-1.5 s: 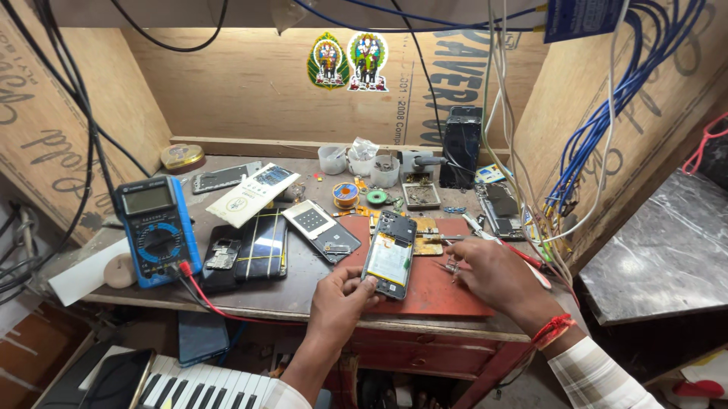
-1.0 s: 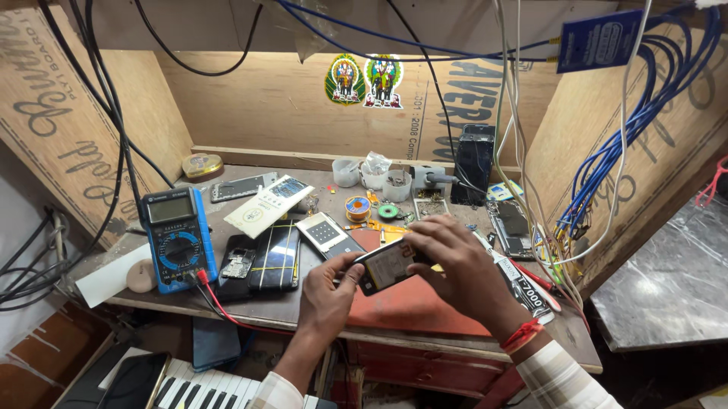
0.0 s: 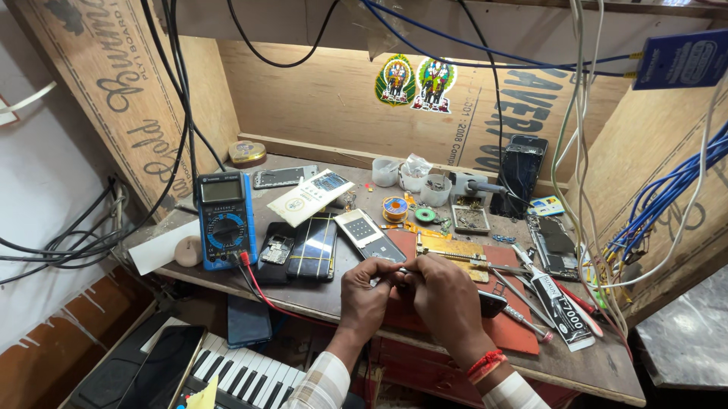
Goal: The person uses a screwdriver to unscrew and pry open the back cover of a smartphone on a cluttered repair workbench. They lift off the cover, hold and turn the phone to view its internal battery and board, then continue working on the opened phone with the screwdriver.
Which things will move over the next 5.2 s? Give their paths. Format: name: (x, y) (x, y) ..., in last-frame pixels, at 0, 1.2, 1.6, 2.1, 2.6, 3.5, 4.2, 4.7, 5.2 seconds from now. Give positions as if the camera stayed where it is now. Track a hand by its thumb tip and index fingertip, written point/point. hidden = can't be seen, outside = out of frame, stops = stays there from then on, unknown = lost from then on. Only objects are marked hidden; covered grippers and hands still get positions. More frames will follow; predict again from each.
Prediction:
left hand: (391, 277)/(401, 268) (401, 270)/(403, 259) (393, 267)/(403, 265) (391, 272)/(401, 266) (399, 267)/(403, 261) (397, 274)/(402, 270) (395, 273)/(399, 271) (402, 267)/(398, 258) (397, 262)/(395, 252)
right hand: (406, 273)/(410, 272) (391, 272)/(402, 264) (386, 267)/(403, 268) (385, 267)/(400, 264) (395, 274)/(399, 260) (402, 266)/(409, 268) (396, 266)/(408, 265) (516, 292)/(520, 281) (520, 318)/(521, 313)

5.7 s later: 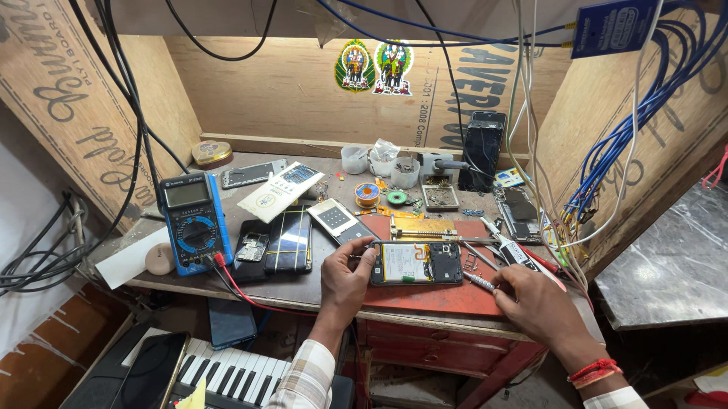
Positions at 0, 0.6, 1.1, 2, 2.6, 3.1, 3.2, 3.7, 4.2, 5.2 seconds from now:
black smartphone with exposed battery: (416, 262) (406, 258) (404, 249) (410, 237) (394, 244) (384, 237) (386, 238) (391, 243) (386, 251) (394, 253)
silver precision screwdriver with pink cap: (483, 284) (518, 269) (492, 261) (437, 215) (427, 226) (428, 231) (429, 231) (425, 231) (403, 236) (400, 240)
left hand: (374, 249)/(374, 239) (362, 246)/(363, 235) (354, 242)/(356, 233) (390, 270)/(388, 256) (377, 247)/(380, 264) (366, 245)/(367, 267) (368, 245)/(369, 267) (373, 247)/(379, 243) (382, 255)/(379, 242) (393, 256)/(382, 237)
right hand: (496, 291)/(498, 284) (530, 258)/(535, 241) (472, 259)/(474, 252) (432, 213)/(417, 228) (422, 226)/(407, 241) (411, 240)/(404, 246) (412, 240)/(403, 245) (410, 240)/(397, 235) (393, 257)/(381, 233) (397, 259)/(381, 236)

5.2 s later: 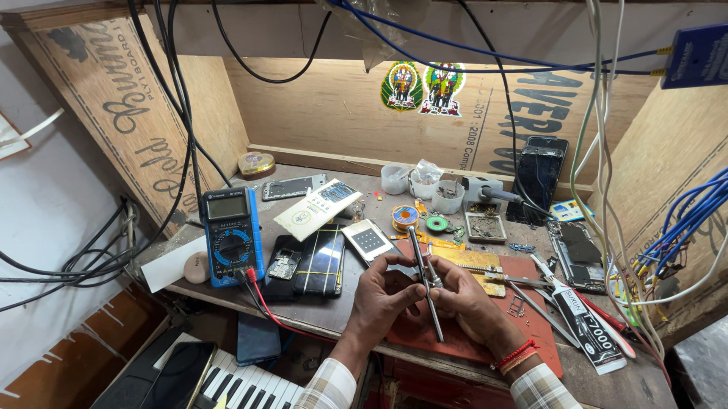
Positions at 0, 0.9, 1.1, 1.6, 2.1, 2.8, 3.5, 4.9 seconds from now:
black smartphone with exposed battery: (427, 283) (426, 285) (427, 286) (426, 279) (429, 273) (436, 267) (441, 264) (445, 260)
silver precision screwdriver with pink cap: (433, 274) hidden hidden hidden hidden hidden (448, 269) hidden
left hand: (425, 287)/(415, 265) (432, 289)/(393, 233) (433, 288)/(394, 236) (426, 284)/(413, 274) (454, 329)/(435, 306) (445, 314)/(433, 319) (438, 311)/(427, 318) (451, 311)/(430, 295)
right hand: (429, 291)/(415, 262) (438, 291)/(403, 274) (440, 289)/(404, 279) (432, 280)/(409, 263) (433, 276)/(419, 267) (442, 274)/(426, 263) (441, 285)/(428, 253) (452, 277)/(429, 254)

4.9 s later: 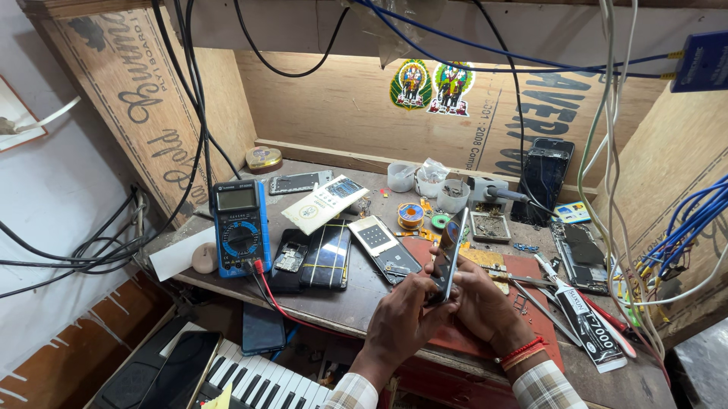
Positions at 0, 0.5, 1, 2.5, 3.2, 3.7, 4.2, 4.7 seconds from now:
silver precision screwdriver with pink cap: hidden hidden (463, 258) (479, 270) hidden hidden hidden hidden
left hand: (455, 306)/(434, 291) (441, 295)/(434, 287) (434, 293)/(428, 284) (405, 278)/(409, 285) (404, 275)/(410, 279) (406, 274)/(413, 286) (395, 266)/(407, 281) (391, 270)/(401, 284)
right hand: (456, 274)/(433, 251) (462, 268)/(434, 252) (457, 267)/(446, 250) (457, 263)/(458, 254) (461, 256)/(458, 254) (461, 260)/(455, 258) (446, 274)/(442, 272) (441, 285)/(445, 296)

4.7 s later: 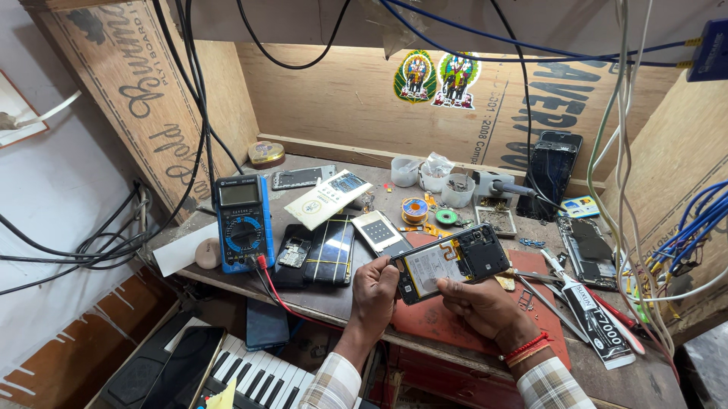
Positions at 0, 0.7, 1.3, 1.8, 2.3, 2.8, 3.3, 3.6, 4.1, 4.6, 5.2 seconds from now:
left hand: (395, 265)/(405, 280) (398, 271)/(401, 290) (396, 272)/(401, 293) (397, 270)/(397, 292) (397, 270)/(402, 290) (398, 272)/(401, 291) (397, 270)/(403, 289) (396, 269)/(405, 286) (396, 268)/(405, 286) (396, 269)/(406, 287) (392, 258)/(410, 280)
right hand: (446, 280)/(449, 291) (453, 282)/(445, 284) (452, 284)/(443, 284) (454, 284)/(443, 289) (453, 286)/(447, 285) (452, 288)/(448, 285) (453, 289)/(448, 286) (454, 292)/(449, 290) (453, 290)/(448, 295) (451, 289)/(447, 294) (450, 296)/(446, 299)

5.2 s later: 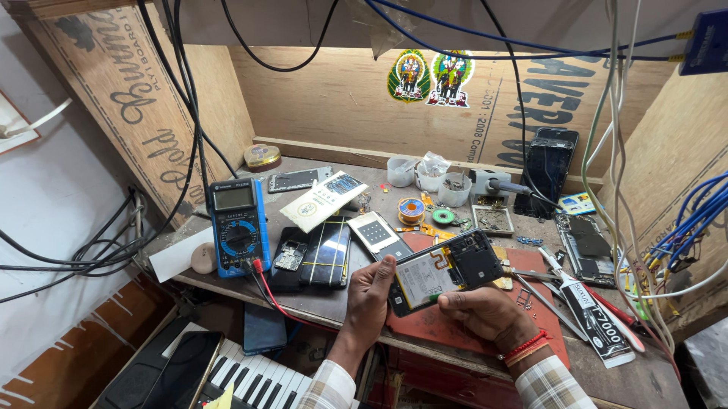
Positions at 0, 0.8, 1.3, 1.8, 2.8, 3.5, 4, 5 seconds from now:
black smartphone with exposed battery: (442, 272) (433, 267) (439, 271) (442, 262) (460, 259) (452, 263) (457, 272) (466, 273)
silver precision screwdriver with pink cap: hidden (495, 253) (500, 251) (503, 257) (513, 262) hidden hidden hidden
left hand: (389, 259)/(408, 281) (375, 253)/(394, 275) (380, 255)/(400, 281) (385, 257)/(406, 283) (430, 285)/(429, 287) (440, 290)/(406, 274) (448, 301)/(411, 275) (446, 289)/(417, 268)
right hand: (448, 297)/(445, 299) (482, 276)/(467, 217) (486, 282)/(474, 222) (491, 261)/(479, 240) (499, 243)/(487, 233) (509, 255)/(471, 238) (525, 256)/(461, 235) (524, 256)/(478, 234)

